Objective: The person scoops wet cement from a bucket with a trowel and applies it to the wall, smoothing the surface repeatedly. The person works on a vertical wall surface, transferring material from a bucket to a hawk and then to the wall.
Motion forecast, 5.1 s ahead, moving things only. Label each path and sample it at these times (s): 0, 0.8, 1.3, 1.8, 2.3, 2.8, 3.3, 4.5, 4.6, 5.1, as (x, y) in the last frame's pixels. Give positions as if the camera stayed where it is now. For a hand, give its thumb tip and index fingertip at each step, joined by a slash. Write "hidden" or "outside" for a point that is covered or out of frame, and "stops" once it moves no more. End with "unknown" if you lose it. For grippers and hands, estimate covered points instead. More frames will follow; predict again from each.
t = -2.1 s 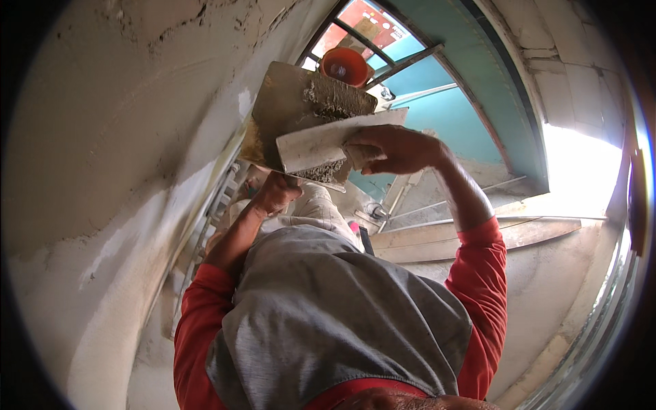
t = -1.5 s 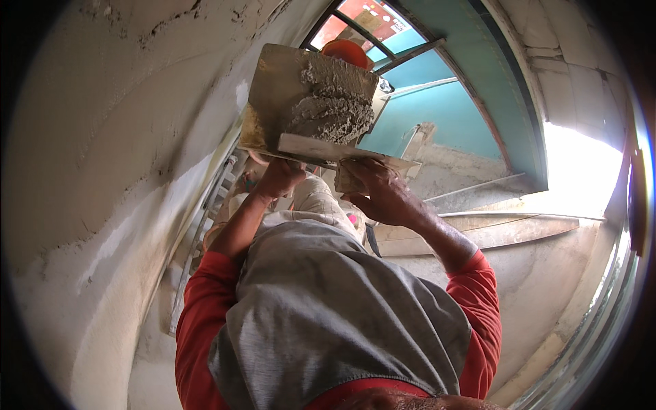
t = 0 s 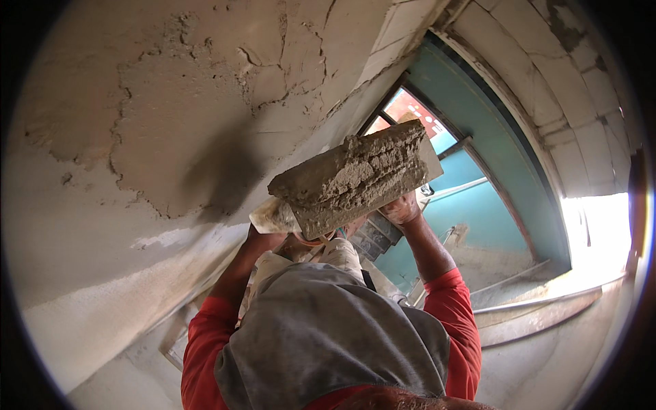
square plastering hawk: (279, 215) (246, 267) (237, 291) (232, 288) (239, 304) (263, 318) (253, 311) (238, 332) (233, 330) (219, 301)
rectangular finishing trowel: (354, 179) (309, 117) (295, 94) (287, 35) outside (294, 125) (266, 82) (306, 126) (300, 130) (289, 176)
left hand: (288, 223)/(288, 212) (269, 303)/(263, 290) (257, 320)/(244, 307) (250, 312)/(237, 307) (262, 330)/(248, 323) (294, 345)/(284, 342) (280, 337)/(272, 334) (262, 354)/(250, 350) (258, 355)/(246, 351) (223, 338)/(212, 324)
right hand: (376, 192)/(371, 177) (328, 131)/(318, 124) (323, 103)/(318, 95) (332, 44)/(313, 26) outside (312, 137)/(303, 132) (297, 89)/(290, 83) (301, 146)/(302, 142) (294, 151)/(295, 147) (286, 190)/(285, 190)

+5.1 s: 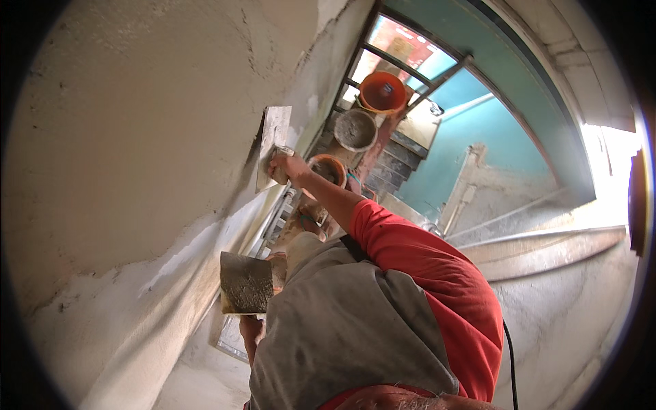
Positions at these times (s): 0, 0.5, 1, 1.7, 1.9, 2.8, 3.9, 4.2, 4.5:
square plastering hawk: (246, 284) (252, 269) (262, 255) (273, 240) (275, 243) (293, 230) (294, 228) (296, 211) (296, 212)
rectangular finishing trowel: (274, 148) (330, 166) (355, 161) (378, 139) (372, 131) (360, 125) (370, 132) stops
wooden-handled scooping trowel: (332, 188) (332, 188) (332, 188) (332, 188) (332, 188) (332, 188) (337, 187) (321, 167) (322, 184)
left hand: (259, 318)/(246, 308) (249, 307)/(240, 295) (255, 294)/(250, 281) (270, 276)/(264, 271) (273, 280)/(267, 279) (292, 263)/(286, 266) (298, 250)/(295, 250) (295, 235)/(290, 229) (295, 235)/(288, 229)
right hand: (275, 163)/(273, 163) (317, 172)/(321, 174) (349, 167)/(358, 165) (380, 147)/(383, 144) (376, 142)/(377, 139) (372, 132)/(375, 127) (339, 197)/(338, 191) (320, 183)/(321, 181) (321, 201)/(323, 199)

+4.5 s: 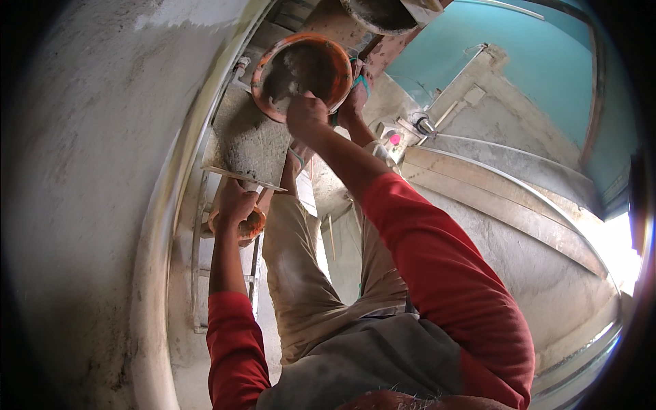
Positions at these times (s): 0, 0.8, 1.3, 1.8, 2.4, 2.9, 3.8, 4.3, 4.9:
square plastering hawk: (249, 141) (253, 139) (252, 138) (255, 137) (253, 137) (254, 138) (252, 144) (268, 124) (242, 162)
wooden-handled scooping trowel: (297, 87) (318, 72) (320, 93) (311, 96) (313, 85) (314, 94) (331, 104) (295, 168) (336, 90)
left hand: (252, 190)/(239, 174) (252, 190)/(244, 173) (251, 190)/(243, 172) (249, 190)/(240, 171) (248, 188)/(242, 175) (250, 190)/(243, 174) (251, 205)/(248, 193) (266, 193)/(267, 183) (246, 216)/(244, 202)
right hand: (296, 119)/(299, 111) (322, 108)/(322, 102) (332, 126)/(334, 116) (318, 123)/(323, 114) (326, 102)/(329, 94) (334, 101)/(336, 97) (364, 128)/(365, 121) (327, 184)/(340, 177) (326, 115)/(334, 103)

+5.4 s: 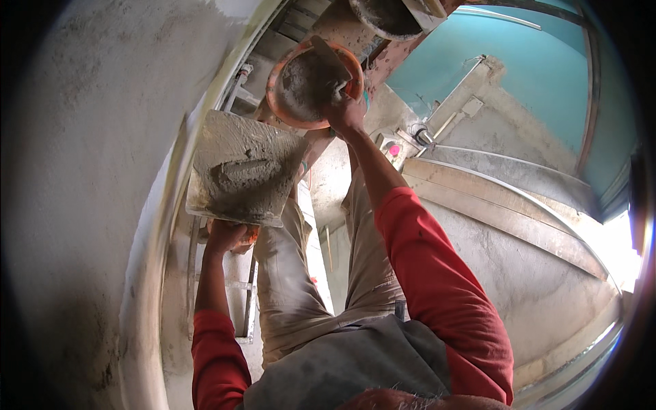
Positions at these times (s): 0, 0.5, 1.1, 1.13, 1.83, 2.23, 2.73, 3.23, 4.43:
square plastering hawk: (246, 169) (245, 169) (241, 175) (241, 175) (232, 191) (235, 192) (240, 190) (239, 191) (240, 176)
wooden-handled scooping trowel: (332, 68) (350, 69) (345, 61) (347, 59) (378, 8) (330, 50) (346, 86) (312, 73) (319, 90)
left hand: (242, 224)/(242, 212) (248, 225)/(245, 212) (237, 233)/(237, 221) (237, 232)/(238, 220) (233, 247)/(231, 229) (237, 246)/(233, 231) (242, 246)/(241, 232) (247, 248)/(244, 237) (233, 230)/(231, 215)
right hand: (329, 104)/(335, 92) (340, 121)/(342, 114) (329, 107)/(341, 91) (333, 107)/(345, 89) (356, 64)/(373, 58) (333, 105)/(342, 97) (361, 132)/(344, 134) (305, 98)/(309, 93) (329, 105)/(334, 100)

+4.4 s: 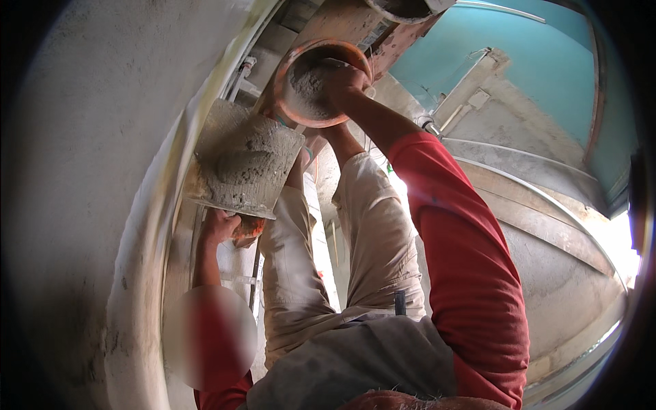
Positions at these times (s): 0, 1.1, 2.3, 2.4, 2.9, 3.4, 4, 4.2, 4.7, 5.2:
square plastering hawk: (244, 160) (239, 167) (229, 211) (230, 216) (228, 227) (229, 225) (229, 226) (232, 224) (230, 228) (263, 174)
wooden-handled scooping trowel: (326, 72) (310, 103) hidden hidden hidden hidden hidden hidden hidden (392, 0)
left hand: (235, 216)/(234, 201) (243, 229)/(242, 215) (238, 288)/(234, 280) (238, 289)/(234, 281) (241, 292)/(238, 289) (244, 293)/(238, 293) (242, 290)/(237, 293) (241, 294)/(238, 294) (247, 293)/(241, 293) (252, 267)/(250, 261)
right hand: (337, 87)/(342, 82) (336, 101)/(329, 96) unknown

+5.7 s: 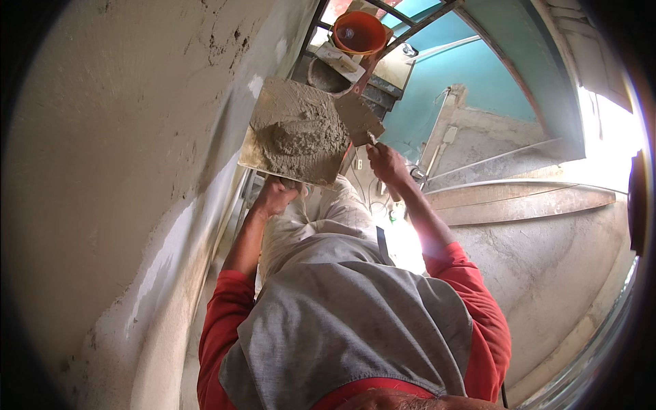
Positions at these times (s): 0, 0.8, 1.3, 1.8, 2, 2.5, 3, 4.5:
square plastering hawk: (294, 133) (295, 141) (270, 171) (274, 182) (275, 181) (275, 186) (274, 180) (289, 129)
wooden-handled scooping trowel: (359, 121) (331, 132) (406, 7) outside (305, 8) outside (260, 25) (320, 114)
left hand: (302, 191)/(292, 198) (293, 198)/(297, 189) (268, 231)/(270, 227) (279, 238)/(273, 242) (282, 238)/(278, 240) (283, 236)/(278, 237) (279, 232)/(274, 239) (291, 186)/(287, 174)
right hand: (366, 146)/(370, 154) (347, 154)/(347, 168) (348, 24)/(352, 23) (279, 33)/(281, 30) (297, 25)/(285, 34) (257, 1)/(247, 17) (266, 48)/(258, 68) (320, 153)/(324, 149)

